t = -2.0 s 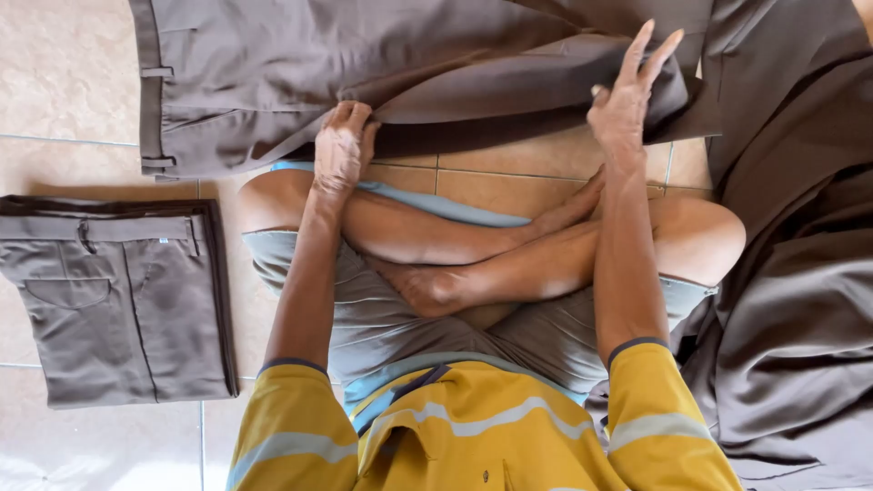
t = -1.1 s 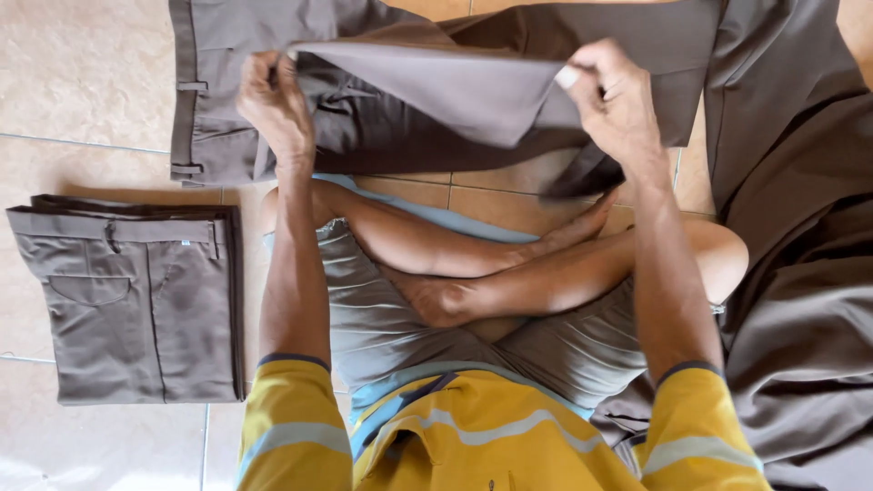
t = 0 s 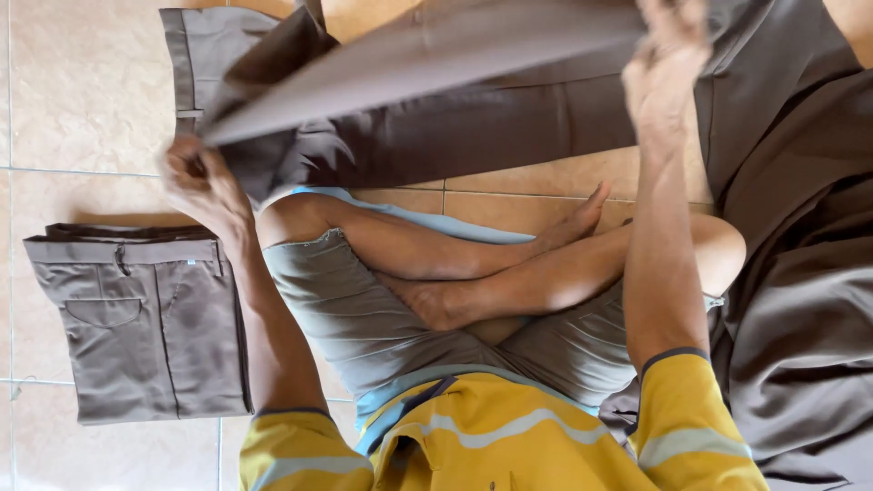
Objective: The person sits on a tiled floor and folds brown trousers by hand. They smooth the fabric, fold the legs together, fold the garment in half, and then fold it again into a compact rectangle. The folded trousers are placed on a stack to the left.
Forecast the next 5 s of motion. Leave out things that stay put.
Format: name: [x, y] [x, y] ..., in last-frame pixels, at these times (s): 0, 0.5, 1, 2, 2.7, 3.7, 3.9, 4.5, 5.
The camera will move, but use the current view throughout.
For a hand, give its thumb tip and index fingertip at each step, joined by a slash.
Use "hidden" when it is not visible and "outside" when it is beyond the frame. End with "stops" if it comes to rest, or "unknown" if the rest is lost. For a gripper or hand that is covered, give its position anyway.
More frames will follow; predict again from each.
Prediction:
brown trousers: [430, 95] [413, 106] [352, 116] [325, 108] [326, 113] [334, 118] [337, 113] [343, 122] [352, 121]
left hand: [202, 146]/[211, 154] [401, 160]/[387, 122] [324, 160]/[310, 133] [406, 168]/[374, 146] [400, 188]/[372, 153] [403, 190]/[369, 153] [414, 179]/[379, 152] [456, 219]/[445, 192] [439, 209]/[428, 196]
right hand: [643, 54]/outside [568, 160]/[573, 123] [484, 172]/[492, 161] [533, 127]/[545, 129] [540, 165]/[578, 113] [532, 143]/[546, 124] [494, 128]/[507, 129] [576, 139]/[593, 127] [593, 158]/[600, 148]

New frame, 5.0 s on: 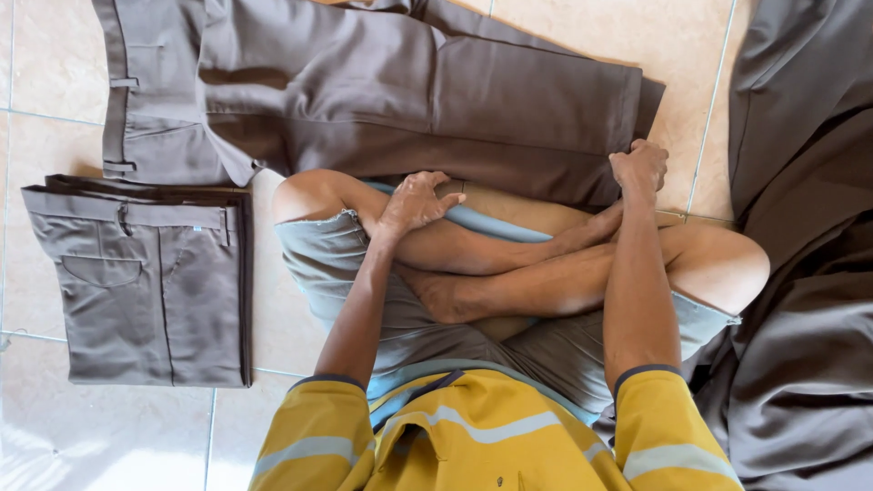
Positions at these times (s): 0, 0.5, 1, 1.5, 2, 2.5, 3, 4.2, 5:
brown trousers: [379, 95] [387, 99] [396, 102] [404, 96] [413, 92] [416, 87] [406, 88] [388, 82] [364, 77]
left hand: [463, 197]/[452, 182] [393, 149]/[383, 128] [387, 151]/[373, 124] [407, 149]/[407, 161] [435, 168]/[427, 149] [436, 186]/[442, 144] [453, 166]/[447, 174] [452, 108]/[417, 64] [450, 110]/[405, 71]
right hand: [621, 159]/[628, 151] [635, 149]/[662, 142] [656, 128]/[712, 128] [523, 155]/[520, 154] [557, 81]/[541, 74] [566, 86]/[551, 81] [557, 129]/[563, 111] [545, 137]/[567, 118] [603, 124]/[612, 132]

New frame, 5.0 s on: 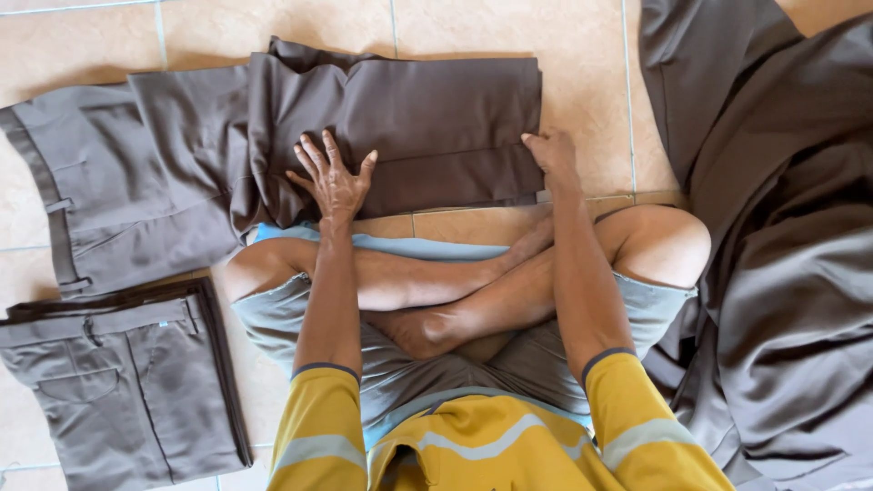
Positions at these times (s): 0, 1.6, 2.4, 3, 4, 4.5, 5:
brown trousers: [286, 147] [323, 148] [337, 148] [328, 154] [360, 139] [358, 137] [335, 139]
left hand: [378, 157]/[325, 132] [417, 99]/[399, 75] [417, 203]/[425, 202] [439, 215]/[439, 185] [423, 177]/[415, 178] [438, 143]/[429, 151] [369, 170]/[359, 172]
right hand: [529, 132]/[540, 137] [602, 136]/[600, 134] [611, 134]/[617, 123] [588, 63]/[592, 61] [541, 138]/[554, 122] [548, 127]/[560, 123] [540, 125]/[547, 135]

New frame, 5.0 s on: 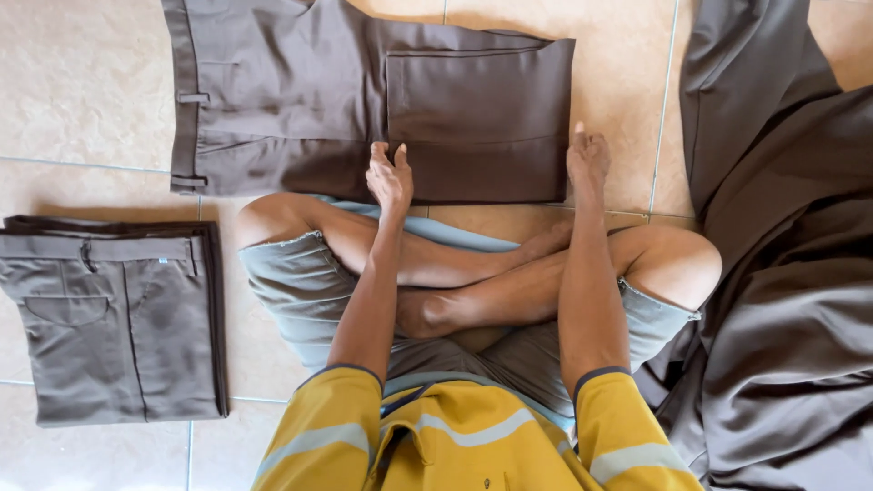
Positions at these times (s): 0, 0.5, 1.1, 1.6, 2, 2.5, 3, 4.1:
brown trousers: [375, 109] [384, 115] [390, 112] [396, 119] [393, 117] [460, 124] [388, 104] [456, 124]
left hand: [403, 146]/[392, 147] [398, 155]/[393, 150] [395, 149]/[394, 150] [405, 142]/[391, 139] [404, 139]/[391, 120] [480, 161]/[483, 158] [413, 155]/[446, 158] [363, 140]/[353, 145]
right hand: [578, 133]/[582, 145] [557, 149]/[572, 147] [584, 88]/[590, 95] [570, 150]/[584, 147] [565, 160]/[585, 157] [646, 96]/[672, 124] [449, 113]/[463, 99] [544, 161]/[549, 165]

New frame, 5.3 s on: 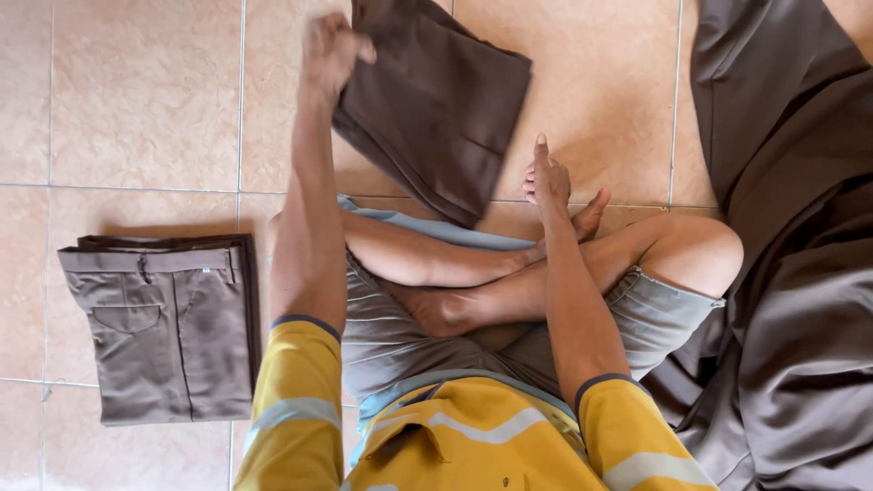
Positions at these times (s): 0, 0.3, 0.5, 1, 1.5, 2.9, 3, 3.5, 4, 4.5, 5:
brown trousers: [430, 102] [426, 80] [423, 62] [450, 112] [465, 100] [532, 87] stops
right hand: [542, 133]/[526, 170] [536, 140]/[523, 172] [544, 139]/[524, 169] [484, 185]/[505, 184] [445, 187]/[466, 162] [586, 143]/[625, 111] [557, 154]/[586, 129] [532, 165]/[558, 139] stops

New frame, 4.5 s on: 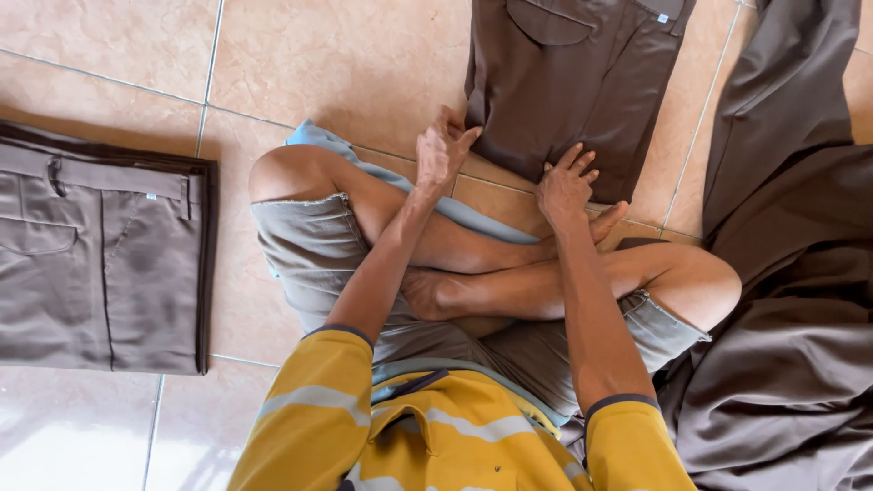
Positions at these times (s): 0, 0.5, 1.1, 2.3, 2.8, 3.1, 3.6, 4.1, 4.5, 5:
brown trousers: [573, 86] [569, 87] [569, 90] [570, 91] [563, 91] [525, 93] [521, 92] [491, 81] [491, 64] [477, 71]
left hand: [476, 134]/[460, 126] [480, 161]/[467, 148] [469, 157]/[461, 151] [462, 129]/[444, 125] [457, 149]/[442, 136] [401, 109]/[382, 107] [386, 109]/[377, 109] [531, 128]/[491, 93] [504, 141]/[491, 90] [436, 118]/[413, 64]
right hand: [548, 166]/[582, 146] [546, 166]/[581, 146] [546, 169]/[583, 146] [546, 172]/[583, 148] [547, 168]/[582, 148] [585, 169]/[598, 173] [561, 175]/[580, 178] [511, 208]/[500, 204] [588, 122]/[616, 118] [538, 159]/[551, 173]

